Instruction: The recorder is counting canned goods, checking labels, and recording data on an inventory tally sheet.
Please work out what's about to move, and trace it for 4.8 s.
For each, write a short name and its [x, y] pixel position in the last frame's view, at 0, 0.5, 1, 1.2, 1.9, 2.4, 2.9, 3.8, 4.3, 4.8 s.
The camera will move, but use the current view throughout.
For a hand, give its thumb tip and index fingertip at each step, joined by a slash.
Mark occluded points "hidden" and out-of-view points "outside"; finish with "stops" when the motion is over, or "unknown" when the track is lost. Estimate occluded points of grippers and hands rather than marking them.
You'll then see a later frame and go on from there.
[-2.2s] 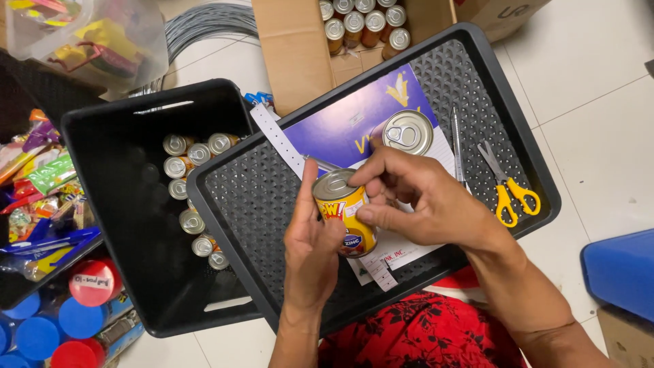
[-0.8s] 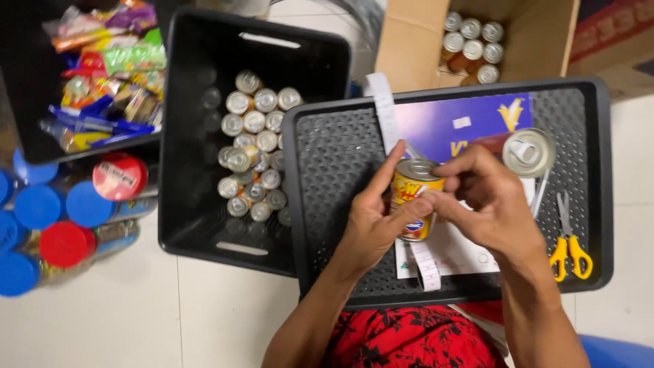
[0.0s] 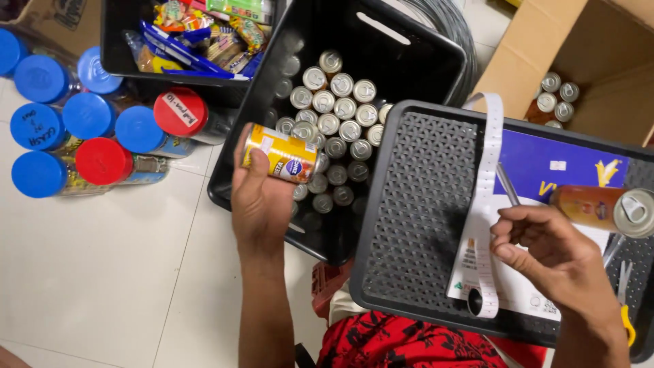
yellow-labelled food can: [280, 154] [326, 89] [353, 61] [360, 61] [360, 73] [368, 76] [402, 74] stops
clear pen with black cap: [612, 251] [612, 251] [612, 251] [612, 251] [612, 251] [612, 251] [612, 251] [612, 251] [612, 251] [632, 274]
white price label strip: [483, 199] [483, 199] [483, 199] [483, 199] [483, 199] [483, 199] [483, 199] [483, 199] [534, 212] [558, 214]
left hand: [254, 152]/[252, 123] [325, 87]/[302, 76] [366, 73]/[347, 44] [371, 74]/[355, 44] [364, 86]/[355, 56] [356, 88]/[350, 65] [397, 52]/[396, 18] [493, 298]/[491, 253] [496, 274]/[491, 230] [515, 275]/[519, 227]
right hand: [503, 253]/[505, 215] [502, 268]/[502, 235] [497, 279]/[501, 255] [486, 260]/[492, 236] [420, 137]/[434, 97] [431, 143]/[443, 100] [543, 228]/[562, 218] [642, 268]/outside outside outside

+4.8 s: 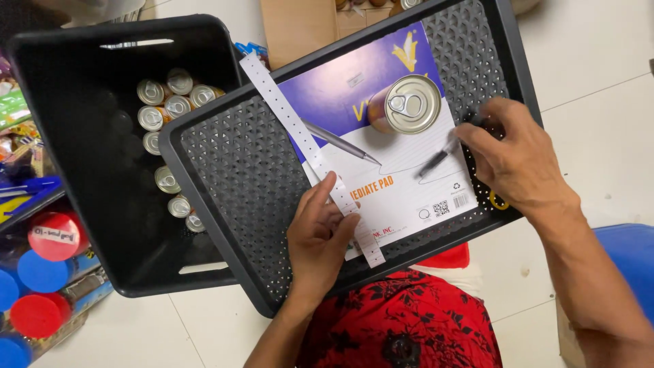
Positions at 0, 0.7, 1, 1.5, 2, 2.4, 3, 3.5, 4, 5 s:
clear pen with black cap: [446, 151] [410, 232] [404, 226] [395, 229] stops
white price label strip: [318, 164] [317, 154] [321, 152] stops
left hand: [354, 219]/[332, 175] [345, 213]/[336, 170] stops
right hand: [481, 149]/[460, 131] [373, 212]/[375, 205] [355, 204]/[364, 202] [350, 206]/[360, 204] [348, 207]/[360, 205] [351, 205]/[361, 206] stops

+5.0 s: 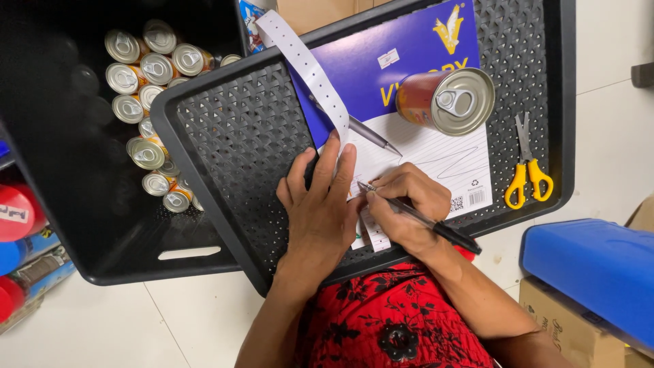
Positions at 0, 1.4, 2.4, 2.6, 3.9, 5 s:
yellow-labelled food can: [447, 101] [447, 101] [447, 101] [447, 101] [439, 105] [420, 137]
clear pen with black cap: [420, 218] [513, 132] stops
white price label strip: [342, 127] [362, 137] [364, 134] [364, 135] [342, 112] [342, 112]
small white price sticker: hidden hidden hidden [384, 191] [509, 151] [437, 146]
left hand: [357, 199]/[348, 149] [373, 207]/[359, 150] [375, 200]/[363, 149] [375, 198]/[363, 148] [460, 137]/[430, 61] [449, 184]/[391, 67]
right hand: [372, 193]/[383, 194] [388, 205]/[385, 179] [390, 198]/[392, 180] [390, 197]/[392, 182] [523, 157]/[522, 152] [455, 154]/[455, 153]

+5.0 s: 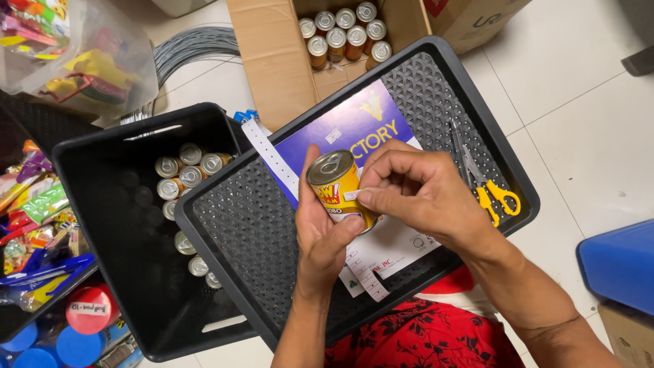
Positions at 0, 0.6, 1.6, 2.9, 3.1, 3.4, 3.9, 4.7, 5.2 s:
yellow-labelled food can: [341, 191] [337, 193] [335, 195] [341, 206] [341, 209] [339, 210] [336, 213] [160, 307] [200, 290]
small white price sticker: [353, 195] [346, 195] [342, 193] [341, 197] [344, 202] [344, 202] [336, 204] hidden hidden
left hand: [356, 221]/[317, 149] [346, 216]/[314, 152] [338, 193]/[309, 155] [329, 197]/[313, 164] [320, 198]/[320, 165] [331, 202]/[325, 167] [321, 204]/[320, 169] [154, 320]/[106, 303] [216, 285]/[186, 285]
right hand: [366, 198]/[369, 197] [359, 198]/[364, 198] [350, 195]/[357, 195] [350, 198]/[356, 176] [357, 200]/[355, 180] [358, 205]/[354, 184] [352, 205]/[348, 183] [344, 217]/[325, 199] [355, 223]/[343, 210]

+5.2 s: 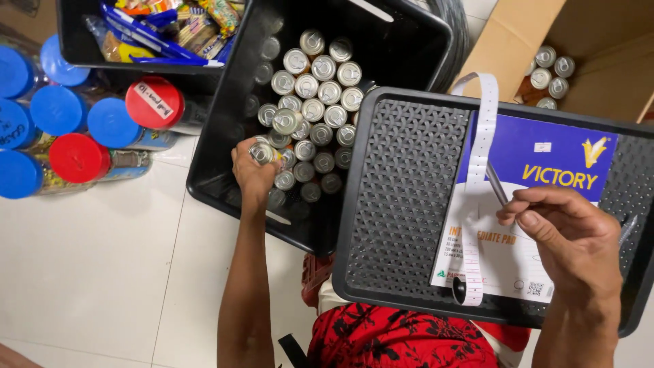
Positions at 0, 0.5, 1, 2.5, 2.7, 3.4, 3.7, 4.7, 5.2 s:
yellow-labelled food can: [266, 155] [270, 142] hidden hidden hidden hidden hidden hidden hidden
yellow-labelled food can: hidden hidden hidden [548, 32] [541, 35] [519, 42] [509, 45] outside outside
left hand: [280, 162]/[257, 141] [291, 158]/[265, 133] [445, 80]/[438, 35] [540, 41]/[559, 27] [523, 49]/[535, 39] [506, 56]/[514, 42] [503, 64]/[513, 40] [615, 15]/outside outside
right hand: [523, 219]/[524, 200] [549, 211]/[550, 196] [616, 211]/[614, 202] [542, 77]/[549, 61] [524, 69]/[519, 60] [509, 66]/[512, 53] [506, 83]/[513, 54] [507, 93]/[507, 86] [652, 51]/outside

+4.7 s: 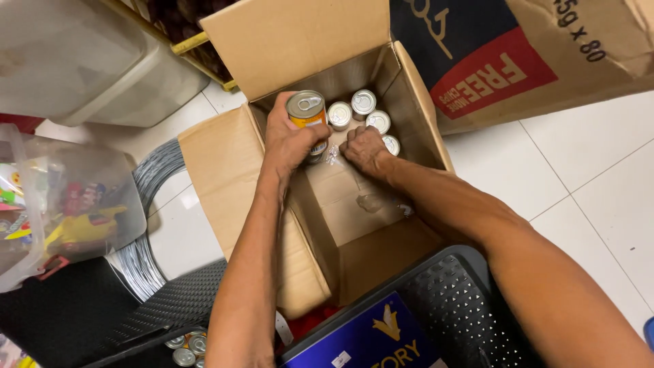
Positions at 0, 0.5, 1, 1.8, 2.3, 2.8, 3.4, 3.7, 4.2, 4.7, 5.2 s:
yellow-labelled food can: [308, 118] [285, 161] [327, 351] outside outside outside outside outside outside stops
yellow-labelled food can: hidden [351, 146] outside outside outside outside outside outside stops
left hand: [327, 127]/[308, 99] [314, 172]/[283, 126] outside/[293, 277] outside/[353, 367] outside outside outside outside outside outside outside
right hand: [355, 155]/[350, 149] [372, 159]/[339, 126] outside/[480, 365] outside outside outside outside outside outside outside outside

